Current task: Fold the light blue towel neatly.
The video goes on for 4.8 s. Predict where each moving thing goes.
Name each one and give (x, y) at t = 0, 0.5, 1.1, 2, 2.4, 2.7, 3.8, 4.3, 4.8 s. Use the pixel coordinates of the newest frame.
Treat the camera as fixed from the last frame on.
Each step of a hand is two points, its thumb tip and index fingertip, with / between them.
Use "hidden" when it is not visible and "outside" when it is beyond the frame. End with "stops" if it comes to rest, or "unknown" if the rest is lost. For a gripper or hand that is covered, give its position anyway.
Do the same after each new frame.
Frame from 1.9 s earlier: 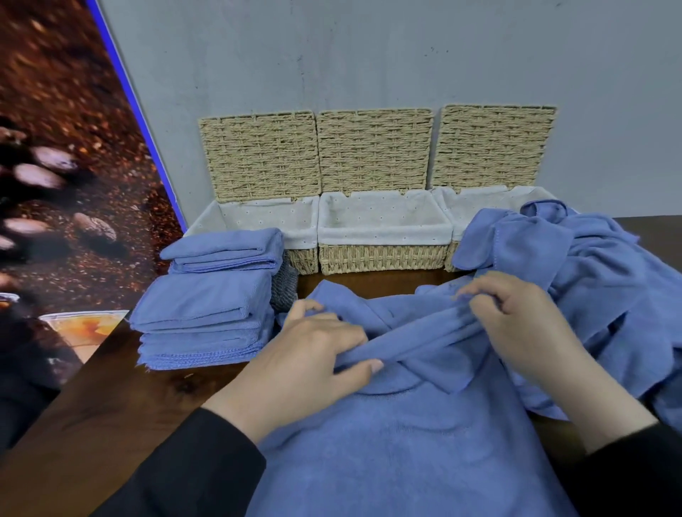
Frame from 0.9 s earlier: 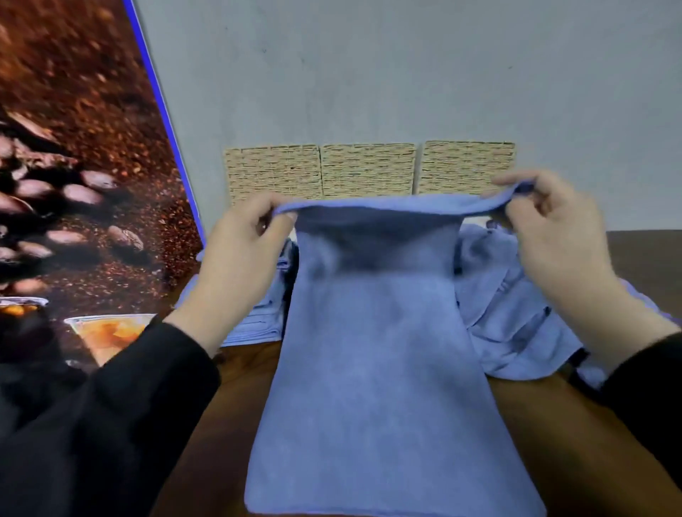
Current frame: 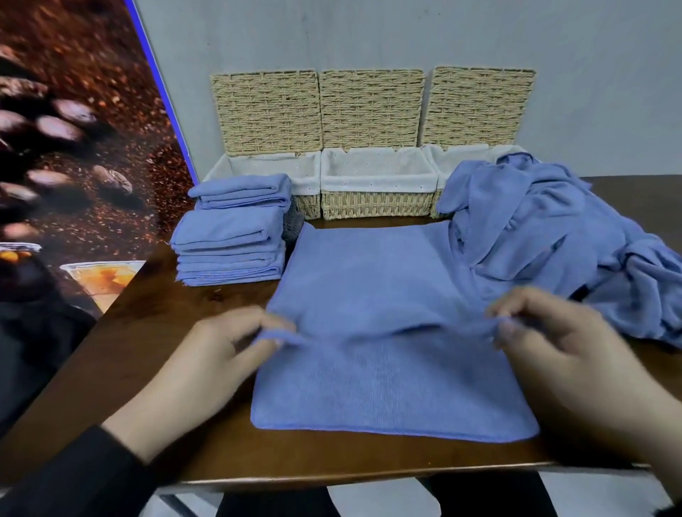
light blue towel: (384, 320) (384, 314) (380, 316) (347, 292) (331, 248) (403, 224) (373, 349) (366, 338) (369, 321)
left hand: (283, 339)/(301, 343) (280, 351)/(297, 351) (290, 390)/(292, 378) (304, 242)/(309, 282) (183, 117)/(213, 154) (152, 66)/(192, 118) (344, 329)/(335, 291) (395, 442)/(386, 391) (266, 386)/(288, 354)
right hand: (491, 321)/(497, 334) (502, 338)/(507, 352) (504, 386)/(501, 382) (409, 328)/(452, 335) (524, 210)/(543, 233) (630, 66)/(586, 96) (412, 340)/(398, 301) (416, 459)/(411, 417) (482, 369)/(470, 361)

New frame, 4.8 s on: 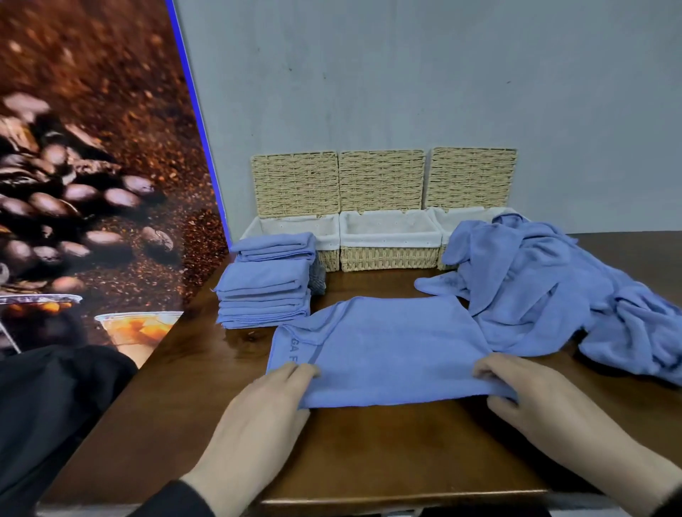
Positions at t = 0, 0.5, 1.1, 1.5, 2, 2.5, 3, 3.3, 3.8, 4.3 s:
light blue towel: (389, 355) (397, 371) (383, 369) (382, 365) (391, 366) (389, 371) (368, 352) (367, 361) (362, 363) (375, 342)
left hand: (298, 416)/(319, 384) (317, 371)/(313, 400) (319, 360)/(317, 320) (355, 413)/(362, 371) (289, 384)/(302, 354) (278, 353)/(276, 377) (322, 354)/(325, 350) (332, 356)/(331, 354) (348, 342)/(352, 345) (358, 367)/(367, 334)
right hand: (494, 402)/(482, 392) (481, 397)/(476, 387) (420, 383)/(404, 356) (418, 408)/(402, 377) (481, 374)/(459, 368) (478, 347)/(478, 356) (408, 330)/(413, 337) (398, 353)/(405, 360) (379, 329)/(380, 307) (384, 335)/(384, 330)

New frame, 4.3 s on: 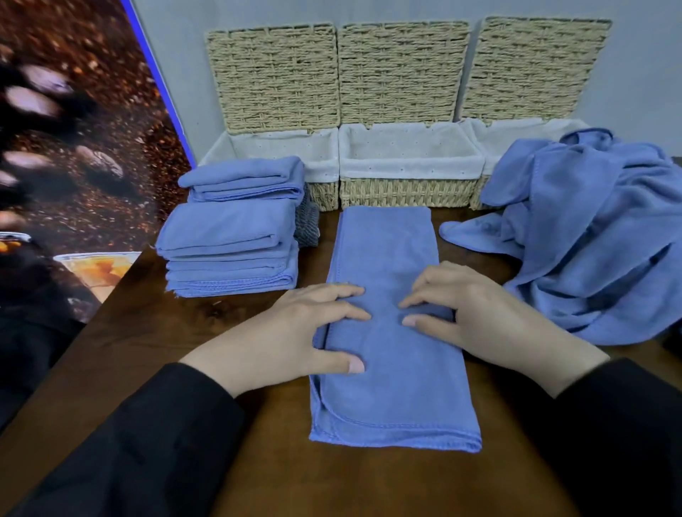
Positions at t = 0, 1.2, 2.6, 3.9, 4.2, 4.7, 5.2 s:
light blue towel: (388, 325) (406, 332) (397, 299) (410, 279) (403, 280) (402, 280) (399, 261)
left hand: (364, 365)/(377, 312) (372, 341)/(389, 346) (386, 296)/(386, 258) (396, 276)/(395, 253) (405, 303)/(398, 250) (395, 308)/(394, 248) (360, 231)/(340, 204)
right hand: (402, 316)/(401, 305) (465, 322)/(469, 351) (428, 351)/(401, 305) (437, 260)/(440, 250) (421, 296)/(396, 253) (421, 310)/(411, 259) (434, 222)/(438, 218)

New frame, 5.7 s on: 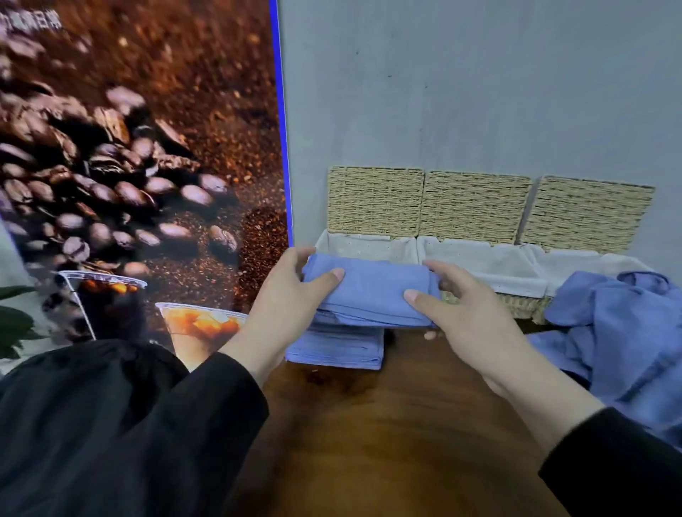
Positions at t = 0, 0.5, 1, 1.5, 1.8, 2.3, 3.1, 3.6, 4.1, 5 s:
light blue towel: (371, 290) (337, 282) (318, 281) stops
light blue towel: (618, 330) (618, 330) (618, 330) (618, 330) (618, 330) (608, 352) (523, 418) (518, 440) (526, 404) (551, 385)
left hand: (340, 266)/(322, 247) (308, 264)/(305, 255) (410, 291)/(416, 289) (554, 374)/(546, 352) (540, 365)/(538, 345) (509, 316)/(516, 335) (471, 368)/(465, 365) (475, 376)/(475, 374) (480, 343)/(470, 349) (416, 265)/(411, 274)
right hand: (410, 288)/(422, 256) (365, 276)/(367, 272) (425, 324)/(414, 311) (598, 378)/(604, 354) (615, 338)/(664, 310) (526, 345)/(509, 336) (518, 358)/(545, 388) (521, 379)/(531, 381) (566, 349)/(580, 345) (664, 316)/(645, 321)

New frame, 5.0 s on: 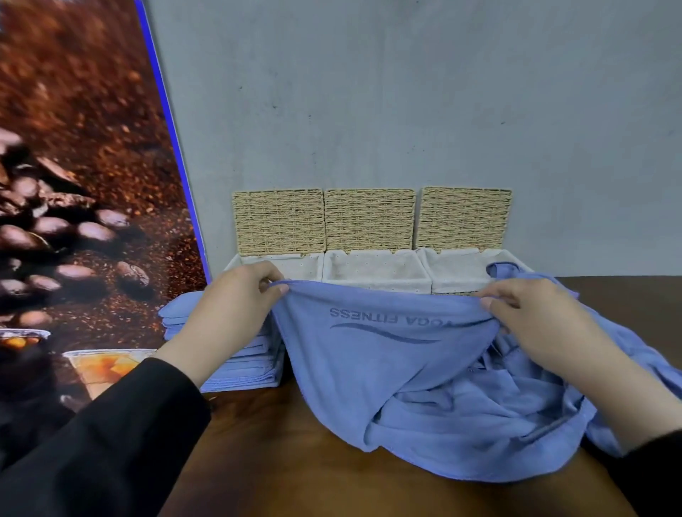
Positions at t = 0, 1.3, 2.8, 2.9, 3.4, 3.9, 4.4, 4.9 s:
light blue towel: (416, 373) (401, 342) (386, 340) (385, 340) (389, 334) (395, 331) (396, 364) (392, 351)
left hand: (287, 282)/(282, 291) (376, 366)/(346, 382) (377, 424)/(390, 381) (375, 411)/(381, 398) (336, 355)/(328, 356) (301, 310)/(305, 313) (310, 332)/(310, 344) (299, 399)/(300, 407)
right hand: (488, 300)/(477, 306) (426, 366)/(410, 368) (403, 405)/(401, 399) (404, 392)/(409, 393) (442, 353)/(428, 337) (506, 300)/(494, 307) (477, 330)/(485, 348) (504, 408)/(490, 413)

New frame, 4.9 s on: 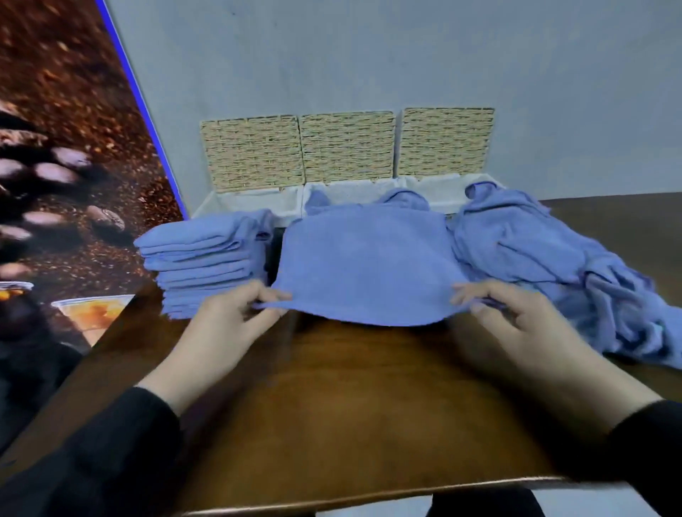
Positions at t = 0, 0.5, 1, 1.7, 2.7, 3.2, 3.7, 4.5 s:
light blue towel: (368, 261) (372, 311) (369, 321) (382, 311) (368, 296) (364, 299) (375, 308) (382, 322)
left hand: (281, 310)/(282, 316) (305, 358)/(310, 350) (315, 352)/(320, 338) (342, 257)/(342, 251) (348, 247)/(334, 213) (359, 255)/(359, 265) (367, 266)/(358, 281) (368, 292)/(344, 294)
right hand: (471, 305)/(458, 310) (444, 351)/(449, 363) (429, 344)/(426, 341) (394, 200)/(388, 196) (391, 230)/(390, 238) (362, 279)/(364, 262) (373, 271)/(381, 271) (428, 252)/(422, 263)

